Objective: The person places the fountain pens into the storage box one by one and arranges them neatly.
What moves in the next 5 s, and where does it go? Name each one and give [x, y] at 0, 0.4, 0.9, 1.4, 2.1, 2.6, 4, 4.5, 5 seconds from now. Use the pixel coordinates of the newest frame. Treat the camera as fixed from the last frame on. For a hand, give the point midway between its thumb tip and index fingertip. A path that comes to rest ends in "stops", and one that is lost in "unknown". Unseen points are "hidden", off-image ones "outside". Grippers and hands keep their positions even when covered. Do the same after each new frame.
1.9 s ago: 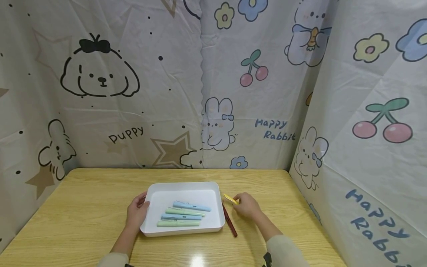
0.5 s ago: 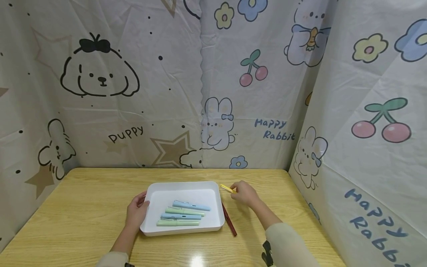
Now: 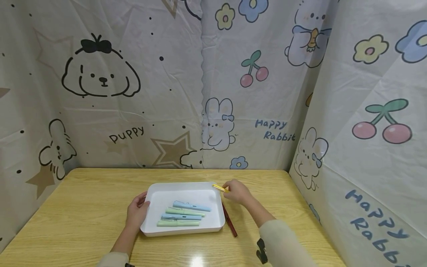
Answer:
yellow fountain pen: [228, 192] [222, 190] [215, 190] [209, 191] [199, 195] [197, 197] [194, 200] stops
right hand: [223, 190] [217, 189] [210, 189] [204, 190] [194, 193] [193, 196] [190, 198] stops

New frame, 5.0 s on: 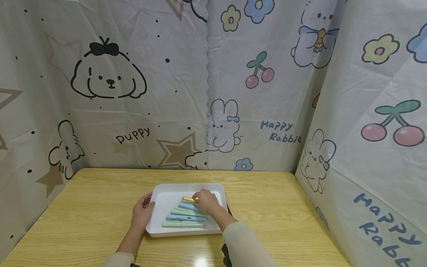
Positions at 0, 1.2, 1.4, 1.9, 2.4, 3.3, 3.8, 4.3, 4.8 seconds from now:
right hand: [194, 200] [191, 201] [192, 200] [194, 200] [194, 197] [205, 191] [214, 189] [224, 193] [227, 200]

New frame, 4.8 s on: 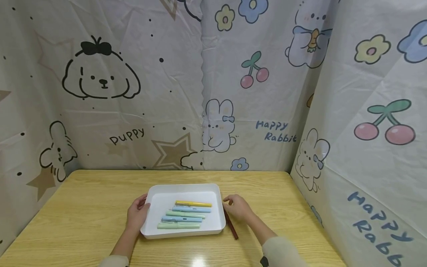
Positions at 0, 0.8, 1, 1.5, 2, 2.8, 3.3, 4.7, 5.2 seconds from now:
dark red fountain pen: [230, 222] [229, 222] [230, 222] [232, 221] [233, 219] [235, 212] [236, 207] [236, 199] [231, 197]
right hand: [223, 201] [223, 208] [223, 208] [225, 211] [226, 212] [231, 208] [233, 205] [232, 196] [227, 195]

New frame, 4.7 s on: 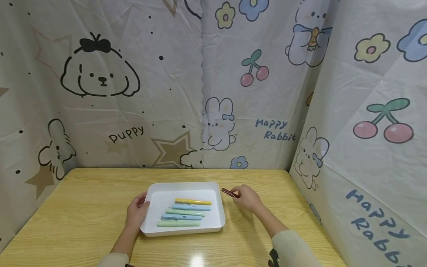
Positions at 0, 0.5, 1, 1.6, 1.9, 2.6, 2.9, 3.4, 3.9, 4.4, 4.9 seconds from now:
dark red fountain pen: [238, 197] [233, 195] [227, 193] [220, 194] [217, 193] [208, 191] [204, 190] [199, 193] [196, 194] stops
right hand: [232, 194] [227, 193] [220, 192] [215, 192] [211, 192] [202, 190] [198, 190] [193, 192] [190, 193] stops

